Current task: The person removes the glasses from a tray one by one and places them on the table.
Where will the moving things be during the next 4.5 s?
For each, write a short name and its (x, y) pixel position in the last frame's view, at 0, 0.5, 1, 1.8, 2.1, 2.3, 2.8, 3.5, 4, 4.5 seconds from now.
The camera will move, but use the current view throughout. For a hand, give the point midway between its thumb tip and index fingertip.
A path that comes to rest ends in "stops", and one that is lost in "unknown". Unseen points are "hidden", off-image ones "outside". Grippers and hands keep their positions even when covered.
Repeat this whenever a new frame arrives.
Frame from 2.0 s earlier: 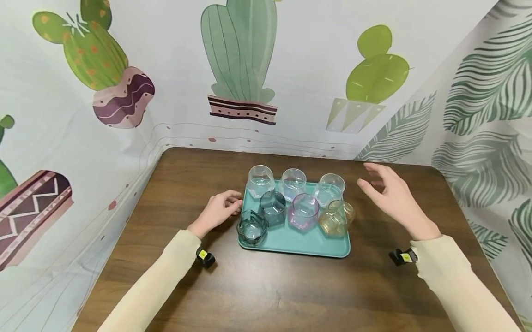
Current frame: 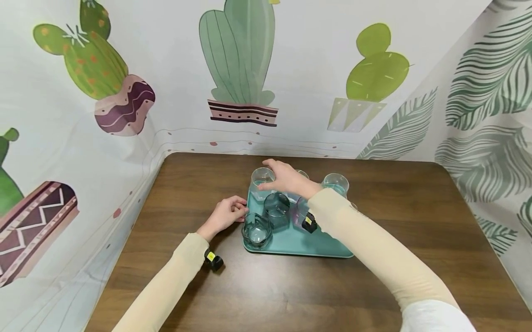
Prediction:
clear faceted glass: (263, 184) (261, 184) (259, 183) (260, 168) (264, 165) (268, 162) (289, 161) (331, 163) (360, 168) (387, 171)
right hand: (261, 174) (260, 179) (258, 178) (261, 161) (265, 157) (270, 155) (291, 153) (334, 155) (365, 158) (393, 162)

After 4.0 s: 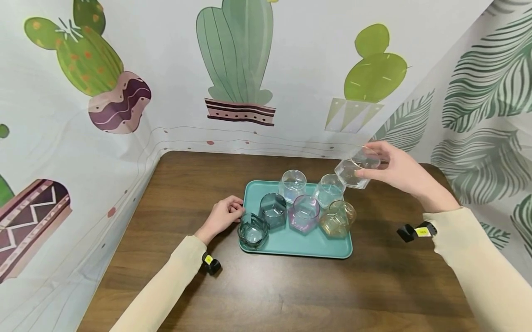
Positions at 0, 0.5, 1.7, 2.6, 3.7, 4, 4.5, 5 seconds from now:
clear faceted glass: (357, 169) (383, 172) (419, 184) (431, 188) stops
right hand: (362, 159) (390, 163) (433, 175) (448, 179) (459, 170) (450, 170) (425, 172) (392, 172)

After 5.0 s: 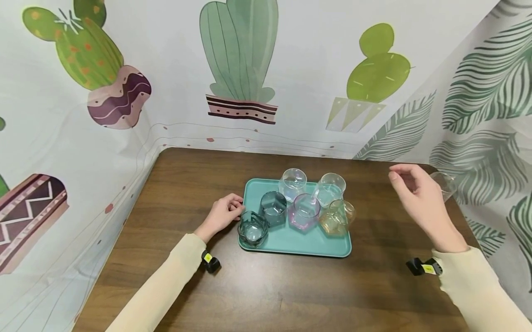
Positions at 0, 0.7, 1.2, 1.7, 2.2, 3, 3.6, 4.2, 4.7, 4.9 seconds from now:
iridescent clear faceted glass: (293, 184) (293, 184) (293, 184) (293, 184) (293, 184) (292, 184) (292, 183) (292, 181) (297, 172) (300, 169)
right hand: (393, 172) (352, 170) (325, 169) (304, 170) (293, 172) (289, 177) (290, 178) (292, 175) (299, 163) (301, 160)

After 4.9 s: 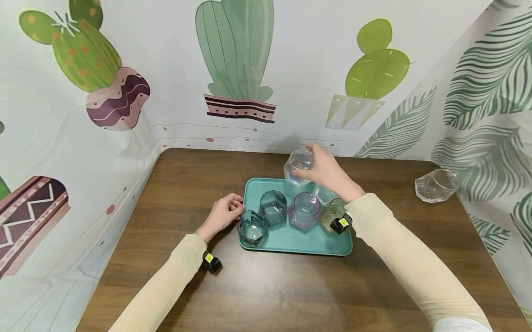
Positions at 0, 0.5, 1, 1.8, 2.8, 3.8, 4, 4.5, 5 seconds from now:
iridescent clear faceted glass: (299, 168) (304, 161) (317, 157) (354, 160) (395, 170) (408, 182) stops
right hand: (301, 159) (303, 152) (318, 148) (357, 149) (403, 160) (417, 171) (415, 172) stops

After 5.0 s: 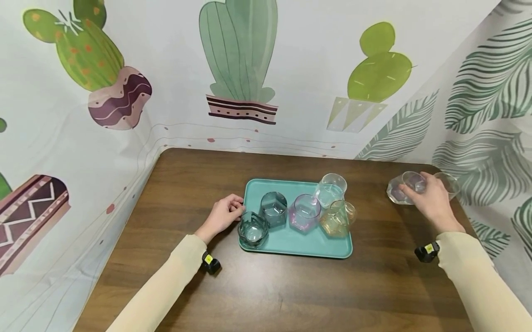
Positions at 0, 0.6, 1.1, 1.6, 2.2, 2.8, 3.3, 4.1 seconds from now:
right hand: (416, 178) (419, 176) (421, 175) (410, 175) (389, 176) (373, 174) (359, 175) (342, 179)

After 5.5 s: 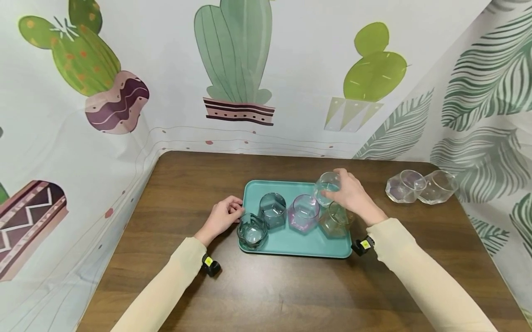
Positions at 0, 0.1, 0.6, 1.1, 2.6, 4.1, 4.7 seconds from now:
clear faceted glass: (328, 188) (329, 188) (337, 181) (357, 181) (419, 205) (453, 214) (454, 214)
right hand: (331, 181) (331, 180) (341, 172) (363, 171) (430, 198) (469, 204) (472, 205)

